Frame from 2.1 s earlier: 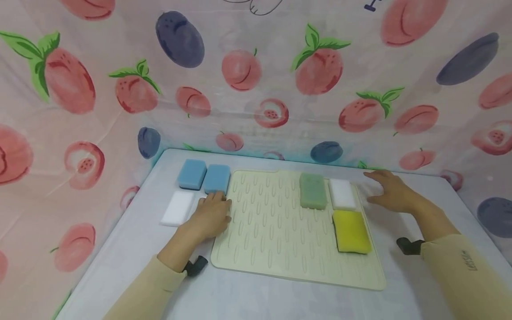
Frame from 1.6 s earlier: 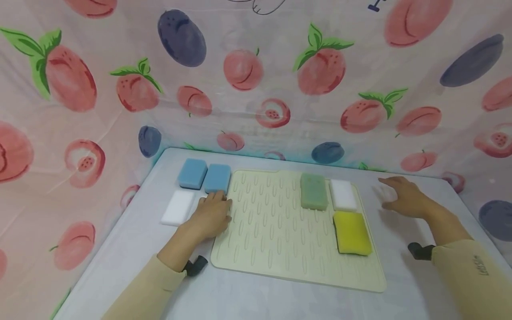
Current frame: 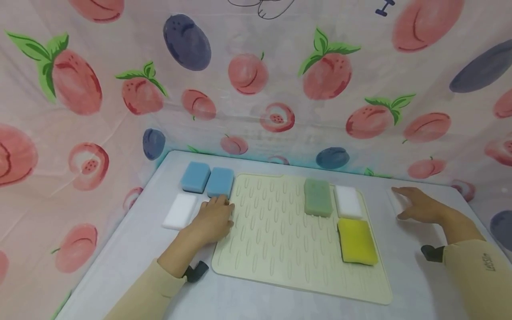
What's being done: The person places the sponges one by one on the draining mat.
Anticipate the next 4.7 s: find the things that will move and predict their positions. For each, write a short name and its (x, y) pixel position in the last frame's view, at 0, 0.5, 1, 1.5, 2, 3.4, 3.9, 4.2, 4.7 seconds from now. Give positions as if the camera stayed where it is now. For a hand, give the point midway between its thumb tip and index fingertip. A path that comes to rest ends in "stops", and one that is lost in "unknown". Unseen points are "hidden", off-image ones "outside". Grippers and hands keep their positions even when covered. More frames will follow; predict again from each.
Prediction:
white sponge: (402, 203) (401, 202) (401, 203) (401, 206) (404, 207) (381, 210) (372, 212) (366, 215) (355, 218)
right hand: (396, 203) (397, 204) (399, 203) (396, 205) (396, 207) (368, 209) (359, 212) (352, 214) (342, 218)

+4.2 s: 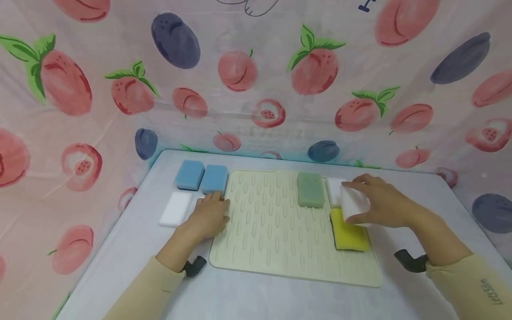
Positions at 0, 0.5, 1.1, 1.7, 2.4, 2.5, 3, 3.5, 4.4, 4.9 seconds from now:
white sponge: (355, 204) (345, 207) (331, 212) (323, 216) (316, 222) (315, 223) (313, 226) stops
right hand: (343, 204) (333, 208) (321, 212) (312, 216) (306, 221) (306, 222) (303, 224) (302, 225) (301, 219) (304, 213)

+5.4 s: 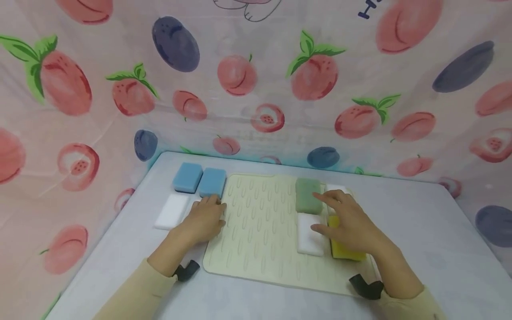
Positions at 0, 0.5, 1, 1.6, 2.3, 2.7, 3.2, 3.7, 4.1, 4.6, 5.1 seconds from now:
left hand: (228, 212) (227, 212) (227, 212) (227, 212) (228, 212) (227, 212) (227, 212) (227, 211) (228, 208) (225, 194) (226, 185)
right hand: (313, 210) (321, 206) (334, 199) (345, 196) (356, 198) (359, 203) (357, 210) stops

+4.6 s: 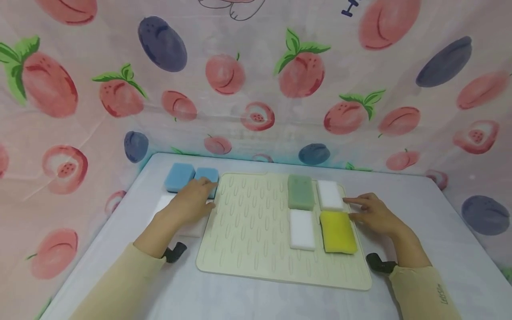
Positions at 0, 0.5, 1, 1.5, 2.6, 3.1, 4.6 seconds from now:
blue sponge: (206, 181) (206, 181) (206, 181) (207, 182) (207, 182) (209, 179) (227, 183)
left hand: (218, 193) (218, 185) (217, 183) (219, 182) (219, 181) (221, 179) (238, 183)

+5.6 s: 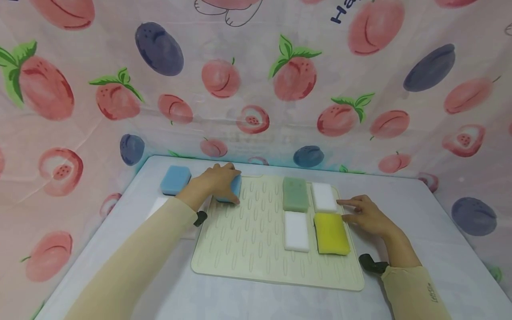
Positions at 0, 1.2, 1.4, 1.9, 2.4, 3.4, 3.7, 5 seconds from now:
left hand: (242, 187) (233, 185) (228, 184) (213, 180) (198, 180) (190, 180) (190, 180) (192, 177)

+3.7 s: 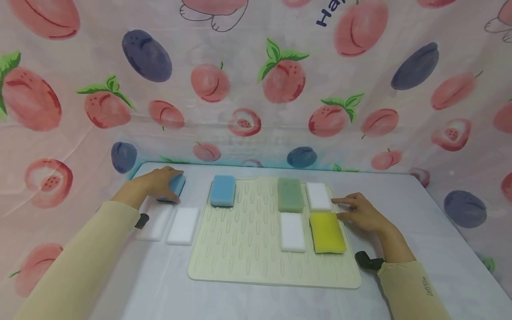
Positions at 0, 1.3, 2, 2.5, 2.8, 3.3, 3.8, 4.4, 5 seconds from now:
blue sponge: (173, 187) (174, 184) (183, 182) (190, 182) (196, 182) (203, 184) (211, 184) (223, 184) (233, 184)
left hand: (184, 186) (186, 182) (196, 180) (203, 179) (208, 180) (215, 180) (222, 182) (234, 182) (246, 183)

